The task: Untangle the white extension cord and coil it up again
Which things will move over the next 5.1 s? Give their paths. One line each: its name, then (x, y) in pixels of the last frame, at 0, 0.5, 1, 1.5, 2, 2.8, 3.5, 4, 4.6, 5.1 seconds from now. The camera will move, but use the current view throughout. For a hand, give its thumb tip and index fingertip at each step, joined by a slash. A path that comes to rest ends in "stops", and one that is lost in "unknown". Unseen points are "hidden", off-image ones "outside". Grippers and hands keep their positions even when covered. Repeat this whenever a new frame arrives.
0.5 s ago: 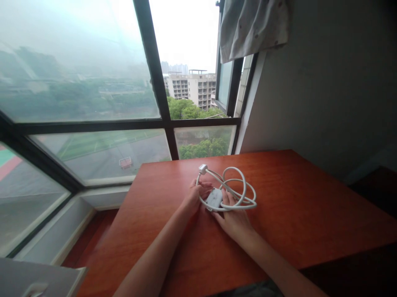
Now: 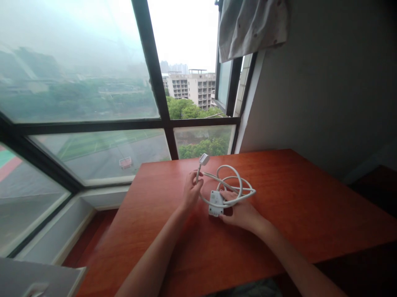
white extension cord with plug and socket block: (223, 193) (230, 203) (226, 198) (224, 197) (226, 197) (235, 197) (230, 196) (226, 195) (232, 182) (233, 181)
left hand: (203, 179)/(203, 176) (209, 187)/(213, 182) (204, 186)/(206, 186) (203, 187)/(204, 186) (155, 180)/(155, 176) (169, 176)/(173, 176) unknown
right hand: (223, 215)/(217, 198) (245, 230)/(226, 206) (239, 226)/(236, 217) (224, 219)/(233, 211) (285, 221)/(269, 207) (259, 211)/(256, 204) (240, 201)/(240, 201) (244, 194)/(238, 193) (263, 179)/(261, 178) (255, 180)/(252, 179)

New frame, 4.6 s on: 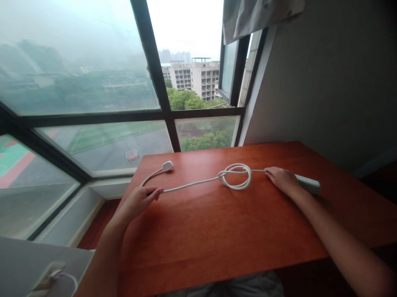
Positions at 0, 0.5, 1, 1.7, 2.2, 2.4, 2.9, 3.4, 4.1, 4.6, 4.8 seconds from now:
white extension cord with plug and socket block: (234, 175) (235, 174) (226, 180) (213, 182) (213, 184) (213, 184) (210, 188) (212, 192) (211, 189) (206, 180) (207, 184)
left hand: (162, 192)/(154, 203) (152, 186)/(149, 181) (156, 170)/(159, 172) (194, 160)/(201, 158) (200, 160)/(205, 161) (207, 162)/(211, 164) (210, 165)/(211, 161) (221, 169)/(224, 170) (192, 143)/(189, 142) (148, 143)/(144, 140) (149, 150)/(152, 150)
right hand: (267, 173)/(264, 171) (259, 173)/(255, 172) (250, 168)/(246, 168) (233, 168)/(229, 169) (229, 169)/(227, 170) (228, 169)/(225, 170) (224, 172)/(218, 170) (228, 176)/(218, 170) (237, 179)/(229, 178) (244, 178)/(238, 178) (240, 175)/(238, 178)

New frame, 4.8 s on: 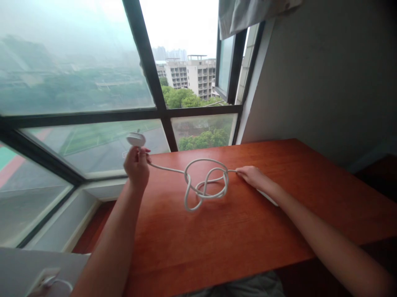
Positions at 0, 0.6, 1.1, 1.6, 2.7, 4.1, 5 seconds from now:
white extension cord with plug and socket block: (205, 183) (209, 185) (206, 186) (204, 187) (208, 186) (218, 168) (217, 162)
left hand: (144, 150)/(147, 150) (181, 182)/(187, 176) (185, 176)/(186, 173) (197, 171)/(191, 169) (188, 176)/(184, 182) (193, 169)/(192, 170) (197, 165)/(199, 169)
right hand: (238, 173)/(236, 177) (238, 165)/(237, 162) (236, 167)/(231, 157) (226, 188)/(213, 168) (233, 179)/(227, 177) (248, 171)/(247, 167) (235, 177)/(232, 170)

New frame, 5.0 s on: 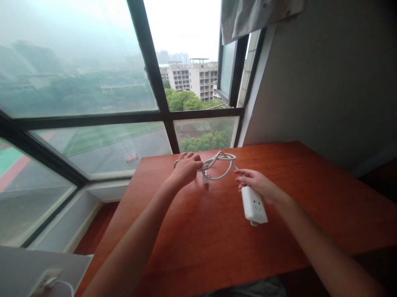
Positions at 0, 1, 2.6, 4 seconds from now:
white extension cord with plug and socket block: (220, 164) (220, 167) (210, 166) (196, 170)
left hand: (199, 168)/(201, 171) (194, 169)/(196, 171) (206, 170)/(199, 170) (184, 171)/(185, 169)
right hand: (237, 180)/(235, 173) (242, 180)/(238, 170) (215, 170)/(214, 167) (218, 179)/(215, 170)

